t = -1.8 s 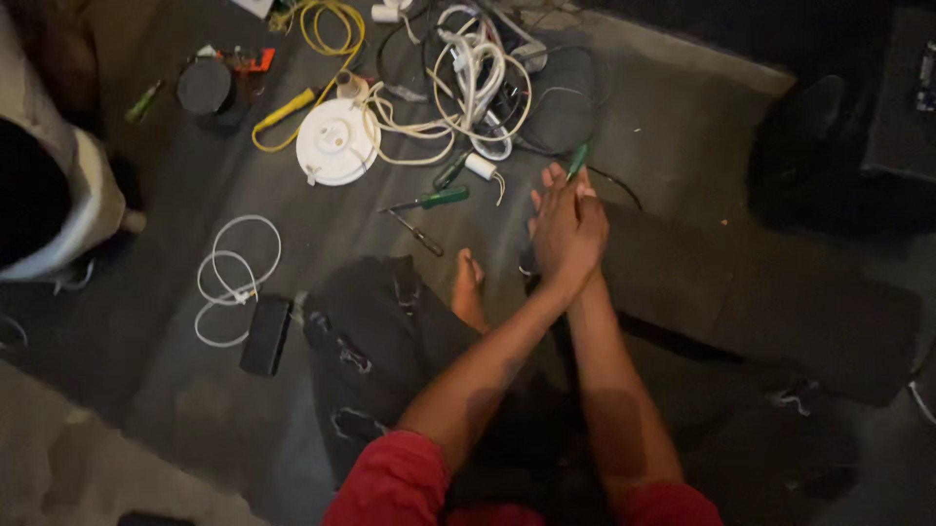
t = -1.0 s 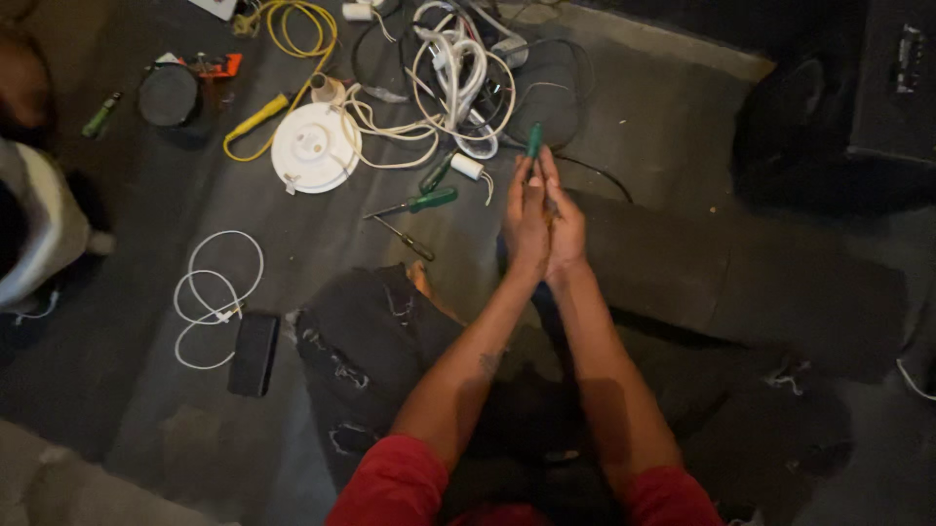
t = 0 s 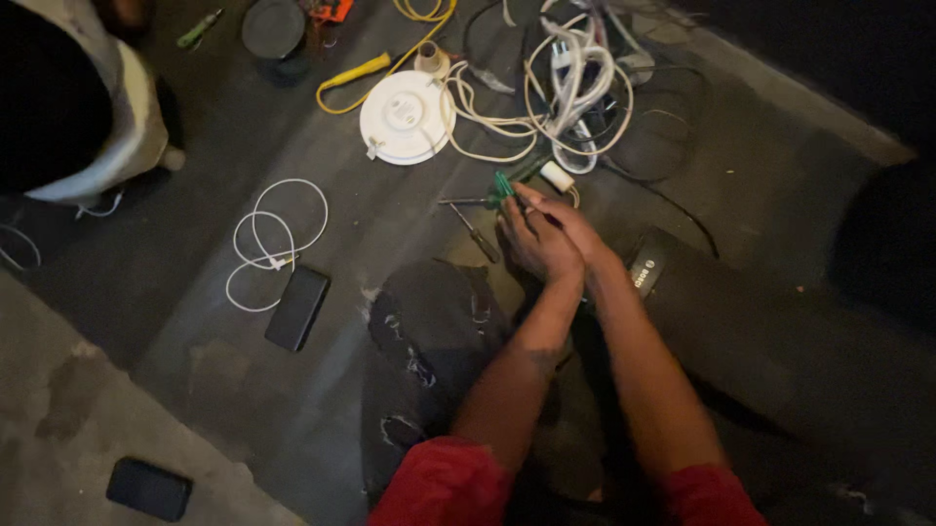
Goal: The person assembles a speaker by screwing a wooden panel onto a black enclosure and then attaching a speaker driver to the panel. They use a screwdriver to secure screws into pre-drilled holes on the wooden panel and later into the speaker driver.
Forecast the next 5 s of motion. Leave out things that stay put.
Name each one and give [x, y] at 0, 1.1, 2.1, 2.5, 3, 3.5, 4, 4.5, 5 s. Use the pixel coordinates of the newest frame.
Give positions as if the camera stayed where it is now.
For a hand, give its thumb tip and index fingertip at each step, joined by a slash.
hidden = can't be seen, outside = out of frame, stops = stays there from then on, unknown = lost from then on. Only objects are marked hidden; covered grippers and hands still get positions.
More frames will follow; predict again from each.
long black Bosch speaker enclosure: [760, 358] [760, 358] [760, 358] [760, 358] [760, 358] [760, 358] [760, 358] [786, 304] [814, 303]
black speaker grille cover: [709, 321] [709, 321] [709, 321] [709, 321] [709, 321] [709, 321] [709, 321] [726, 273] [754, 261]
green screwdriver with shiny shaft: [515, 196] [537, 185] stops
dark-handled screwdriver: [474, 232] [588, 188] [815, 209] outside outside outside outside [819, 221] [862, 221]
left hand: [530, 206]/[509, 195] [578, 191]/[570, 167] [724, 209]/[724, 189] [763, 233]/[747, 228] [778, 233]/[767, 233] [778, 244]/[782, 236] [706, 204]/[684, 191] [687, 205]/[658, 189] [710, 200]/[695, 175]
right hand: [531, 198]/[507, 184] [583, 190]/[576, 166] [743, 208]/[761, 208] [929, 176]/[930, 172] outside outside/[931, 169] [926, 161]/[907, 169] [742, 226]/[756, 217] [777, 219]/[795, 221]

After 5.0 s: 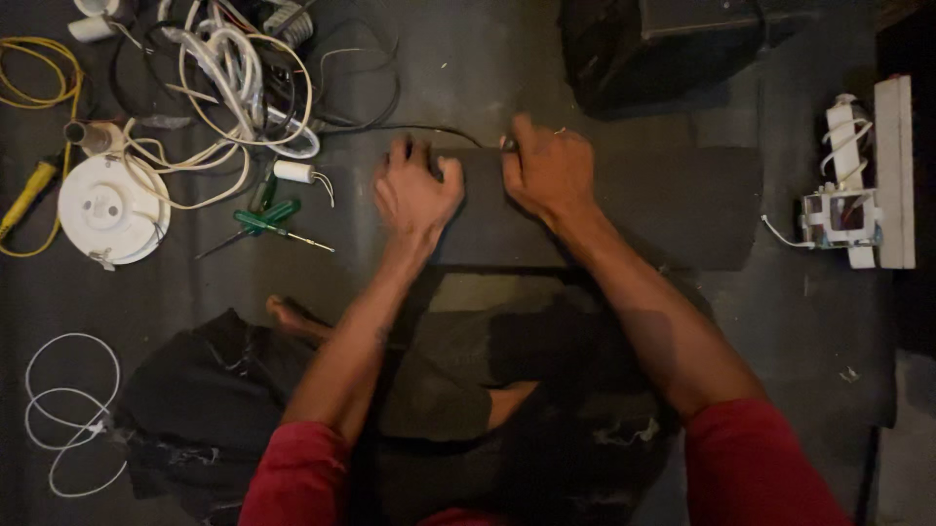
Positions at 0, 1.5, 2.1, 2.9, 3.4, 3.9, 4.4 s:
long black Bosch speaker enclosure: [567, 209] [587, 198] [587, 206] [601, 207] [596, 212] [596, 213] [592, 221]
black speaker grille cover: [483, 210] [481, 222] [491, 227] [506, 241] [508, 245] [505, 247] [505, 255]
dark-handled screwdriver: [512, 143] [512, 187] [540, 161] [527, 151] [508, 166] [494, 163] [486, 193]
left hand: [444, 161]/[425, 141] [413, 174]/[397, 149] [429, 185]/[429, 165] [453, 217]/[450, 193] [478, 223]/[474, 199] stops
right hand: [506, 147]/[520, 140] [508, 181]/[529, 184] [509, 156]/[530, 158] [559, 86]/[532, 143] [524, 89]/[486, 116] [498, 114]/[493, 147] [495, 153]/[509, 192]

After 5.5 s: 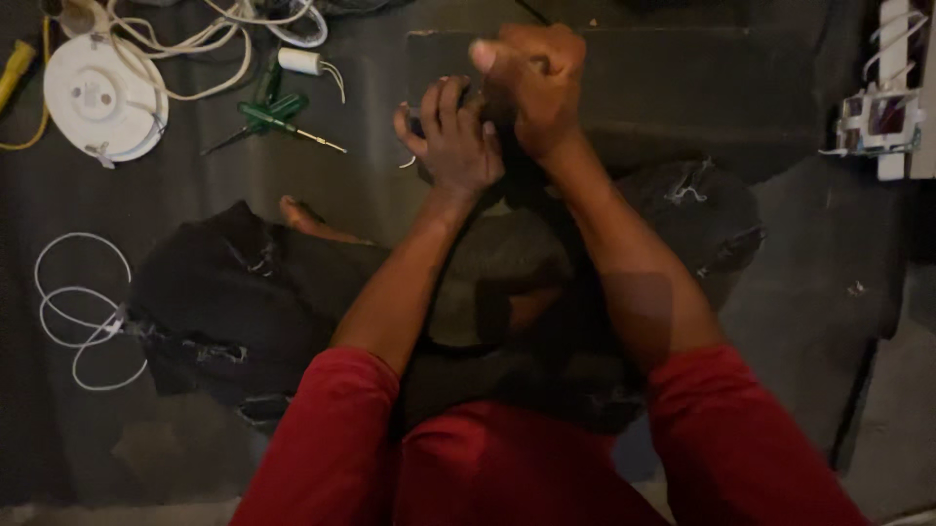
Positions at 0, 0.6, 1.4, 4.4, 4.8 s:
long black Bosch speaker enclosure: [611, 108] [617, 102] [619, 95] [621, 84] [623, 76]
black speaker grille cover: [512, 146] [522, 143] [528, 135] [538, 97] [540, 85]
dark-handled screwdriver: [497, 88] [524, 46] [518, 18] hidden [633, 38]
left hand: [487, 114]/[478, 88] [500, 116]/[488, 82] [508, 101]/[486, 74] [500, 58]/[481, 28] [479, 29]/[477, 19]
right hand: [509, 20]/[524, 67] outside outside outside outside

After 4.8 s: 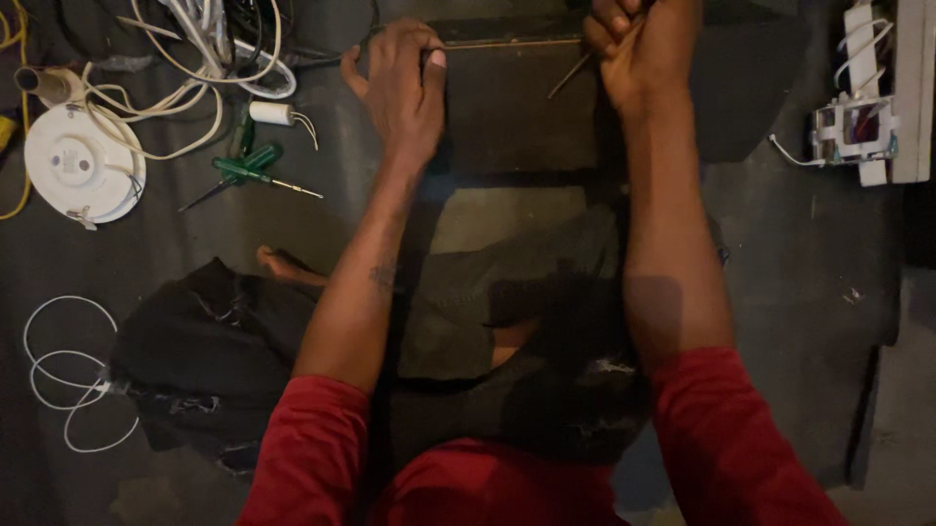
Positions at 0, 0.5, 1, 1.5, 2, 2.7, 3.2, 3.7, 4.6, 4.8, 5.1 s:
long black Bosch speaker enclosure: [585, 91] [580, 80] [586, 61] [572, 55] [574, 55] [568, 55] [556, 100] [582, 95] [576, 103] [575, 102] [583, 95]
black speaker grille cover: [505, 105] [490, 89] [489, 70] [484, 57] [482, 54] [475, 54] [465, 134] [507, 134] [502, 133] [500, 138] [492, 127]
dark-handled screwdriver: [592, 53] [585, 18] [588, 10] [593, 35] [626, 93] [627, 88] [550, 134] [558, 214] [551, 213] [553, 219] [534, 226]
left hand: [438, 57]/[437, 48] [440, 49]/[419, 22] [435, 72]/[390, 20] [444, 110]/[401, 80] [422, 131]/[425, 127] [433, 147]/[423, 131] [466, 251]/[444, 220] [522, 54]/[507, 25] [556, 39]/[520, 3] [518, 40]/[492, 50] [451, 65]/[426, 60]
right hand: outside [566, 16]/outside [557, 26]/outside [563, 36]/[590, 9] [534, 121]/[554, 4] [550, 116]/[544, 7] [522, 159]/[553, 76] [556, 158]/[585, 137] [552, 165]/[575, 155] [557, 162]/[576, 154] [527, 164]/[541, 173]

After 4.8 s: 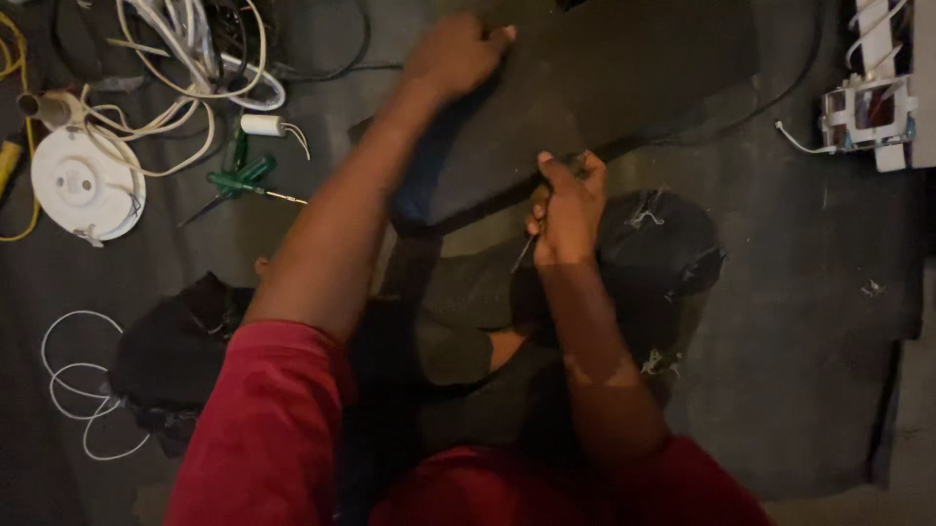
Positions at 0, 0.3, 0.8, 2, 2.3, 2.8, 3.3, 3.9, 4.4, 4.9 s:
long black Bosch speaker enclosure: [567, 96] [573, 89] [572, 85] [562, 93] [562, 93] [562, 93] [557, 97] [565, 99] [558, 121] [562, 120]
black speaker grille cover: [487, 137] [477, 130] [469, 127] [394, 84] [380, 64] [339, 80] [312, 125] stops
dark-handled screwdriver: [543, 216] [524, 224] [515, 215] [511, 142] [521, 154] [525, 153] [541, 118] [560, 73] [540, 84] [528, 89]
left hand: [506, 38]/[483, 48] [439, 67]/[418, 62] [406, 65]/[389, 66] [348, 85]/[343, 74] [334, 93]/[327, 73] [326, 99]/[277, 59] [456, 145]/[460, 129] [487, 117]/[454, 64] [490, 147]/[451, 111] [498, 167]/[460, 101]
right hand: [543, 159]/[565, 150] [515, 162]/[530, 171] [507, 150]/[518, 150] [503, 90]/[507, 54] [530, 94]/[518, 70] [543, 90]/[527, 80] [582, 60]/[548, 51] [566, 54]/[569, 45] [568, 63]/[568, 60] [571, 63]/[567, 68]

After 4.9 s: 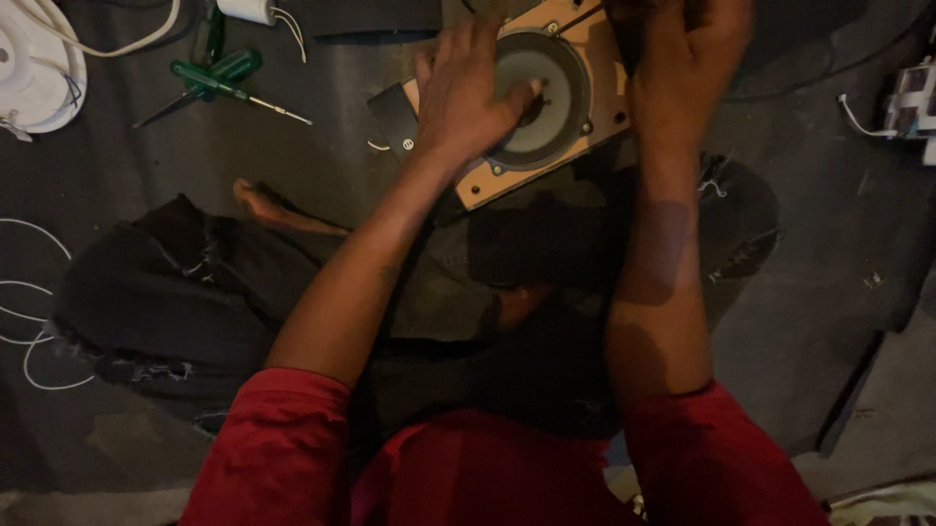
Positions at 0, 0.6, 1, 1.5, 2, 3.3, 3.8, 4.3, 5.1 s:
long black Bosch speaker enclosure: [608, 58] [607, 63] [604, 65] [605, 68] [604, 68] [597, 71] [598, 74] [590, 73] [625, 52]
dark-handled screwdriver: [600, 9] [581, 14] [578, 16] [578, 20] [569, 24] hidden hidden [570, 23] outside
left hand: [528, 105]/[496, 14] [525, 103]/[510, 2] [524, 103]/[510, 4] [523, 109]/[510, 9] [522, 109]/[508, 10] [525, 106]/[520, 17] [526, 104]/[521, 20] [519, 108]/[530, 24] [523, 85]/[526, 23]
right hand: outside outside/[643, 8] outside/[646, 20] [653, 0]/[637, 12] outside/[624, 21] unknown

